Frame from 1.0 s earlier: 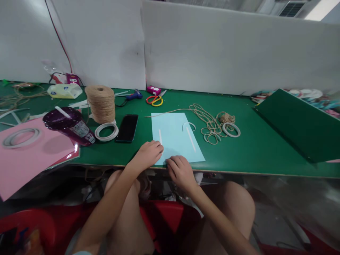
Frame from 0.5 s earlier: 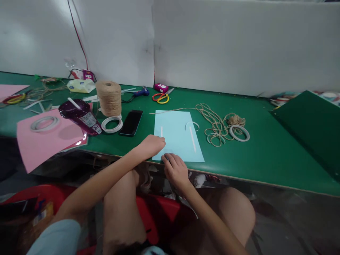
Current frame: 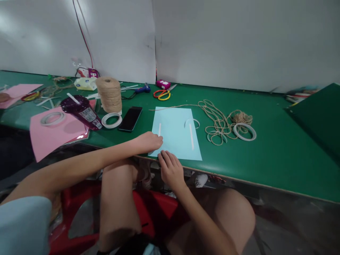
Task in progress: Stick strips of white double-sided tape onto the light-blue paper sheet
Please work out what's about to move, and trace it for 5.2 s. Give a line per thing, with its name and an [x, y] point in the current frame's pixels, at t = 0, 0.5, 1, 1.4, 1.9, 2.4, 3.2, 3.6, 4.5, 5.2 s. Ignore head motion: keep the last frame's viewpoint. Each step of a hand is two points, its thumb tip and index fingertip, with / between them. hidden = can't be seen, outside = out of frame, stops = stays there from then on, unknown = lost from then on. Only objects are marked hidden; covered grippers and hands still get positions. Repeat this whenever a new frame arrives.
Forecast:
white tape backing strip: [159, 131] [159, 131] [160, 133] [161, 132] [157, 126] [142, 101] [163, 121] stops
left hand: [156, 143]/[156, 145] [155, 144]/[155, 145] [157, 145]/[155, 145] [157, 145]/[156, 144] [153, 120]/[151, 119] [138, 98]/[136, 97] [190, 145]/[187, 145] [194, 147]/[192, 147] [192, 147]/[191, 146] [192, 149]/[194, 148]
right hand: [163, 164]/[158, 154] [164, 165]/[158, 155] [164, 165]/[159, 155] [164, 166]/[158, 155] [165, 166]/[158, 155] [166, 166]/[159, 155] [182, 165]/[177, 161] [192, 163]/[187, 159] [192, 160]/[190, 164] [191, 162]/[189, 162]

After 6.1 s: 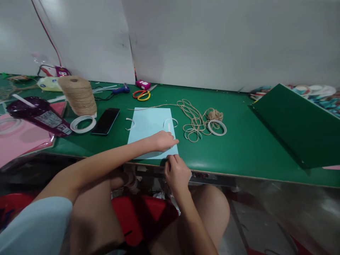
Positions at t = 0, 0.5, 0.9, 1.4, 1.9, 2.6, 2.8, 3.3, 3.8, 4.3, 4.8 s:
light-blue paper sheet: [152, 130] [152, 130] [152, 130] [152, 130] [152, 130] [150, 135] stops
white tape backing strip: [169, 127] [169, 127] [169, 127] [169, 129] [166, 121] [160, 114] [159, 112] [159, 112] [156, 103] [133, 102] [133, 102]
left hand: [169, 145]/[172, 144] [171, 147]/[172, 147] [172, 144]/[172, 145] [169, 145]/[170, 146] [159, 112]/[159, 113] unknown

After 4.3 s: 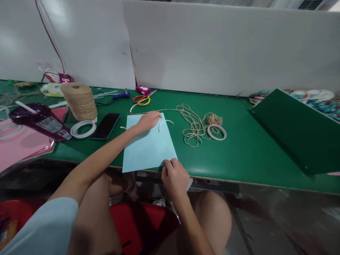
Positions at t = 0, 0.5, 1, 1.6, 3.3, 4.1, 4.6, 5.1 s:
curled white tape backing strip: [166, 120] [168, 119] [162, 113] [161, 115] hidden [158, 120] [149, 124] [148, 121]
left hand: [157, 117]/[159, 117] [162, 125]/[162, 127] stops
right hand: [168, 165]/[166, 166] [168, 165]/[165, 166] [168, 165]/[166, 167] [169, 165]/[166, 167] [168, 167]/[166, 168] [168, 166]/[165, 168] [167, 168]/[164, 164] [152, 177]/[148, 164]

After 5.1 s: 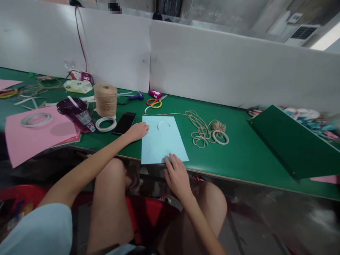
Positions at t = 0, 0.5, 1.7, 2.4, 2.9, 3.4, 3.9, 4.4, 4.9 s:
white tape backing strip: hidden hidden [133, 99] [134, 109] stops
curled white tape backing strip: [163, 122] [163, 122] [130, 94] [132, 106] stops
white tape roll: [106, 123] [106, 123] [106, 123] [106, 123] [106, 123] [106, 123] [106, 123] [105, 122] [136, 114]
left hand: [147, 132]/[147, 131] [155, 125]/[152, 127] [135, 95]/[137, 99] [128, 116]/[131, 118] [130, 123]/[132, 122] [129, 125]/[129, 124] [125, 124]/[128, 122] [110, 126]/[109, 127] [137, 117]/[135, 117]
right hand: [168, 169]/[165, 159] [163, 165]/[162, 161] [166, 164]/[162, 160] [162, 164]/[158, 159] [160, 162]/[159, 161] [151, 152]/[152, 150] [144, 145]/[145, 144] [148, 154]/[148, 154] [171, 149]/[167, 149]

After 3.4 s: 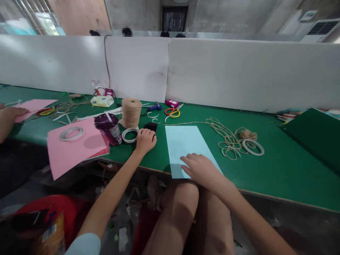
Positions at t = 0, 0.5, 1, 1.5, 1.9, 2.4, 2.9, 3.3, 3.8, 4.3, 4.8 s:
white tape roll: [130, 134] [130, 134] [130, 133] [161, 125] [188, 137] [173, 149] [139, 143] [133, 133] stops
white tape roll: hidden hidden hidden [163, 127] [190, 140] [183, 153] [158, 153] [160, 152] [161, 153] [161, 150] [131, 128]
thin white tape roll: [253, 147] [253, 147] [253, 147] [253, 147] [253, 147] [253, 147] [253, 147] [253, 147] [253, 147] [253, 148] [241, 140]
left hand: [155, 136]/[154, 135] [151, 135]/[153, 133] [137, 138]/[135, 138] [166, 129]/[162, 128] [192, 143]/[188, 144] [170, 157]/[170, 158] [138, 153]/[138, 152] [140, 138]/[139, 137] [141, 142]/[142, 137] [163, 158]/[170, 155] [136, 133]/[139, 127]
right hand: [184, 165]/[184, 163] [176, 158]/[176, 156] [180, 168]/[179, 168] [207, 162]/[201, 162] [206, 158]/[197, 153] [182, 156]/[179, 161] [163, 161]/[161, 162] [163, 161]/[161, 161] [225, 144]/[220, 139] [253, 153]/[252, 152] [245, 142]/[243, 142]

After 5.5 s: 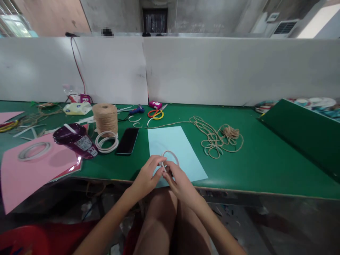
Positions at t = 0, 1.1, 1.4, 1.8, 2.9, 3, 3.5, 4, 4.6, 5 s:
thin white tape roll: [170, 161] [170, 159] [169, 166] [191, 159] [209, 155] stops
left hand: [162, 169]/[167, 161] [159, 171]/[162, 167] [155, 172]/[158, 172] [150, 166]/[149, 167] [157, 167]/[156, 171] [157, 167]/[156, 173] [156, 168]/[157, 174] [156, 168]/[157, 173] [156, 168]/[157, 171] [155, 168]/[157, 169]
right hand: [163, 173]/[160, 166] [165, 173]/[160, 156] [168, 177]/[162, 175] [189, 169]/[184, 170] [198, 160]/[203, 162] [199, 161]/[203, 163] [202, 162]/[202, 165] [203, 163]/[202, 166] stops

